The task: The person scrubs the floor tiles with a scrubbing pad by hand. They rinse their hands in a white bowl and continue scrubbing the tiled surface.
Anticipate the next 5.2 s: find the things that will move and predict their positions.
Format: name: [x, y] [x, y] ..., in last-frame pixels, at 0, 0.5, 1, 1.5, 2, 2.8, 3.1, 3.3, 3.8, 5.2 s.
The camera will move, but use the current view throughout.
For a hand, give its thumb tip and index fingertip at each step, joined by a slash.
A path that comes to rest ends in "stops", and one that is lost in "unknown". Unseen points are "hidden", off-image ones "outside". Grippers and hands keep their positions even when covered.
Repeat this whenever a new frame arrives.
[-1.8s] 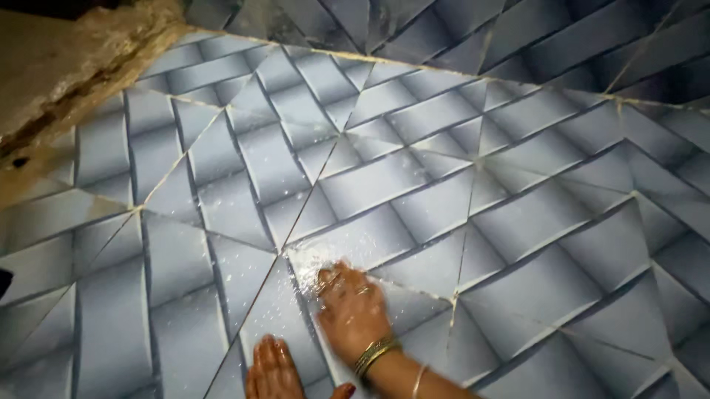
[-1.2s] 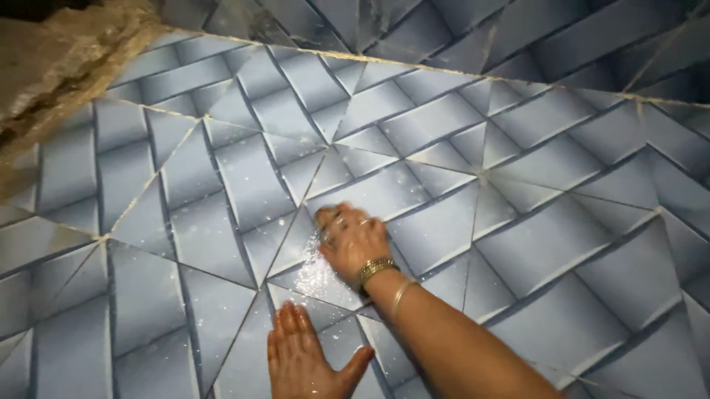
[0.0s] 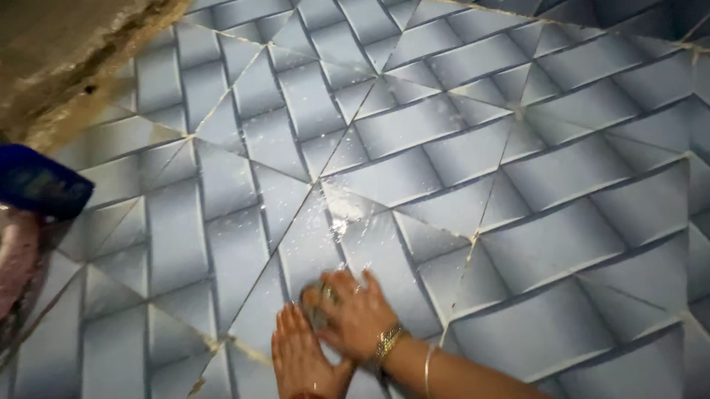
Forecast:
oval grey-green scrubbing pad: [317, 304] [291, 352] hidden hidden hidden hidden hidden [341, 233] [334, 254] [370, 303]
left hand: [359, 351]/[293, 310] [288, 369]/[265, 341] [279, 377]/[256, 350] [266, 323]/[243, 301] [344, 311]/[328, 283] [380, 268]/[361, 243] [356, 255]/[336, 231] [346, 245]/[329, 229] [344, 257]/[311, 237] [375, 307]/[361, 273]
right hand: [322, 333]/[314, 293] [305, 384]/[288, 342] outside/[264, 370] [277, 347]/[258, 320] [342, 325]/[334, 303] [375, 289]/[361, 251] [363, 266]/[349, 245] [349, 263]/[342, 234] [352, 242]/[334, 216] [385, 249]/[375, 221]

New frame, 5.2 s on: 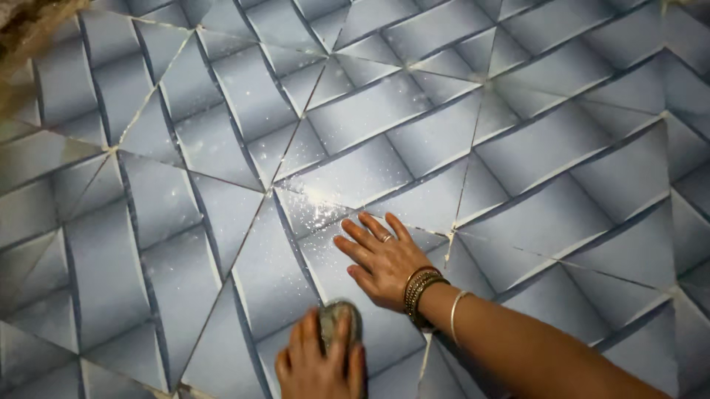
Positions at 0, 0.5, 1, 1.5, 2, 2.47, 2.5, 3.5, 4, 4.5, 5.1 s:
oval grey-green scrubbing pad: [337, 329] [308, 296] [318, 277] [317, 239] [278, 166] [334, 165] [362, 173] [341, 153] [216, 164] [181, 161] [237, 206]
left hand: [343, 331]/[325, 296] [321, 307]/[305, 273] [333, 292]/[319, 259] [327, 253]/[311, 226] [307, 177]/[289, 152] [358, 183]/[345, 153] [375, 195]/[367, 163] [351, 174]/[341, 142] [246, 173]/[223, 157] [212, 163]/[184, 146] [274, 213]/[256, 187]
right hand: [351, 266]/[338, 233] [352, 263]/[340, 234] [353, 252]/[348, 226] [368, 263]/[354, 236] [371, 262]/[354, 237] [355, 273]/[356, 264] [356, 277]/[359, 271] [357, 279]/[352, 262] [357, 274]/[342, 243] [356, 273]/[343, 245] [344, 272]/[339, 230]

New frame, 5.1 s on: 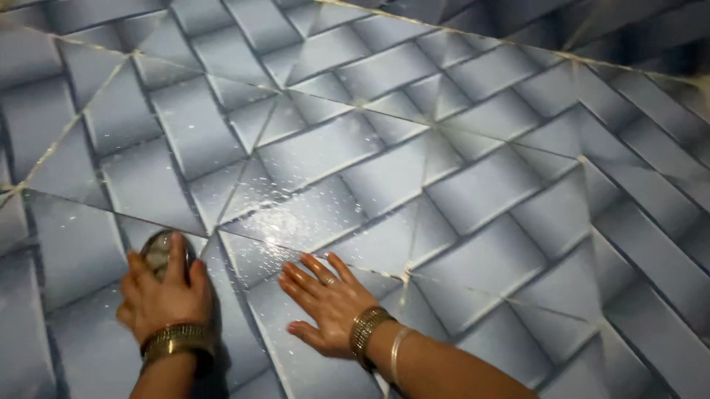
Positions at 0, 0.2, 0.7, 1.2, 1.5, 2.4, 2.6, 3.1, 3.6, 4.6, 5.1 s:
oval grey-green scrubbing pad: [166, 257] [207, 286] [231, 276] [263, 242] [233, 244] [109, 330] [133, 267] [150, 309] [229, 182] [157, 153] [162, 168]
left hand: [211, 262]/[189, 234] [220, 306]/[201, 273] [241, 283]/[225, 272] [294, 384]/[216, 328] outside/[209, 336] [261, 389]/[154, 363] [260, 376]/[171, 349] [266, 376]/[143, 353] [297, 293]/[192, 270] [260, 258]/[189, 236] [276, 251]/[182, 230]
right hand: [290, 326]/[284, 277] [278, 331]/[274, 276] [266, 305]/[276, 258] [247, 287]/[245, 240] [220, 290]/[219, 253] [130, 353]/[118, 308] [110, 323]/[96, 284] [161, 321]/[134, 283] [210, 223]/[201, 189] [154, 202]/[150, 174] [178, 200]/[167, 161]

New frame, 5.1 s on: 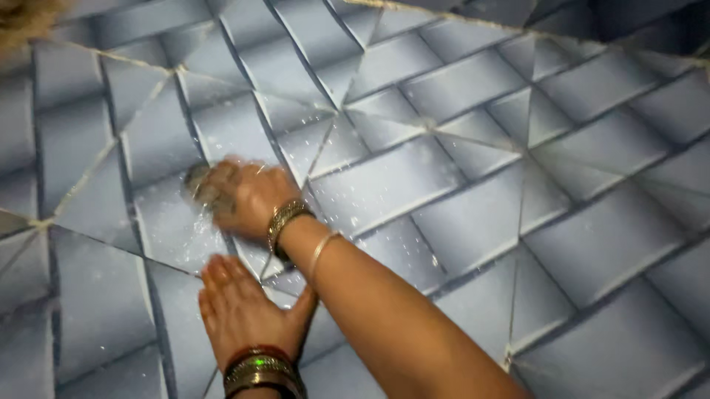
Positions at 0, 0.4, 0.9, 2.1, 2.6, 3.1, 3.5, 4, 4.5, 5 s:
oval grey-green scrubbing pad: [207, 187] [246, 155] [147, 236] [285, 198] [282, 241] [271, 243] [285, 242] [294, 192] [363, 159] [365, 215]
left hand: [320, 283]/[224, 255] [314, 285]/[216, 260] [315, 297]/[233, 266] [300, 298]/[206, 270] [360, 335]/[277, 289] [361, 329]/[276, 283] [360, 325]/[278, 278] [359, 333]/[277, 283] [355, 334]/[273, 287] [366, 365]/[300, 298]
right hand: [222, 220]/[213, 179] [218, 202]/[233, 154] [170, 207]/[166, 174] [273, 244]/[277, 193] [294, 260]/[295, 213] [282, 262]/[273, 217] [290, 258]/[285, 214] [299, 227]/[303, 184] [345, 196]/[359, 157] [367, 246]/[378, 201]

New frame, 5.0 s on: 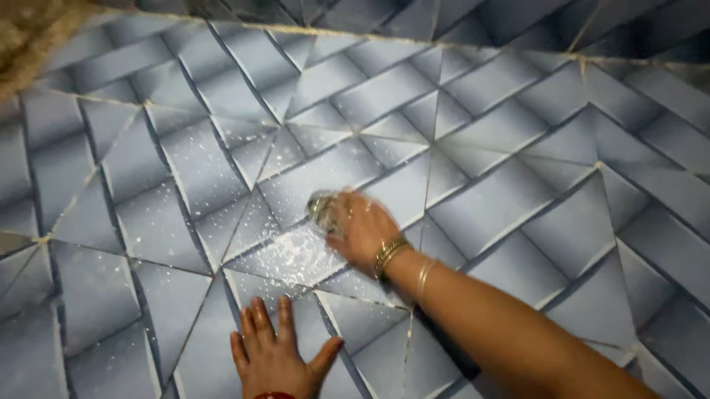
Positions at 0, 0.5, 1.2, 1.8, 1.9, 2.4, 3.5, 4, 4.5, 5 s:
oval grey-green scrubbing pad: [327, 213] [337, 279] outside [324, 287] [259, 324] [268, 359] [267, 333] [305, 323] [234, 374] outside
left hand: [339, 336]/[279, 289] [361, 390]/[312, 318] outside outside outside outside [283, 361]/[268, 324] [315, 349]/[302, 315] [256, 389]/[235, 356] outside/[226, 382]
right hand: [332, 238]/[337, 201] [341, 296]/[344, 253] outside/[341, 370] [309, 337]/[321, 292] [265, 367]/[271, 316] [285, 388]/[283, 334] [350, 374]/[354, 332] stops

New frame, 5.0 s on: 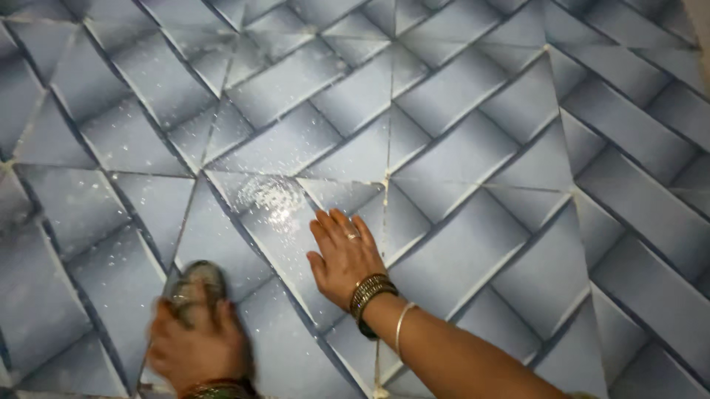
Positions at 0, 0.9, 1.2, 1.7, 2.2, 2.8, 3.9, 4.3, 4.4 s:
oval grey-green scrubbing pad: [197, 292] [201, 226] [236, 281] [287, 271] [299, 263] [283, 242] [278, 251] [280, 243] [279, 263]
left hand: [230, 301]/[201, 273] [226, 247]/[200, 222] [266, 289]/[237, 267] [269, 290]/[247, 276] [279, 284]/[246, 272] [279, 284]/[247, 271] [276, 281]/[243, 269] stops
right hand: [312, 254]/[316, 223] [308, 258]/[315, 224] [297, 261]/[309, 225] [290, 294]/[286, 250] [302, 289]/[297, 251] [279, 273]/[281, 234] [276, 278]/[276, 239] [275, 267]/[279, 226] [280, 280]/[277, 240]

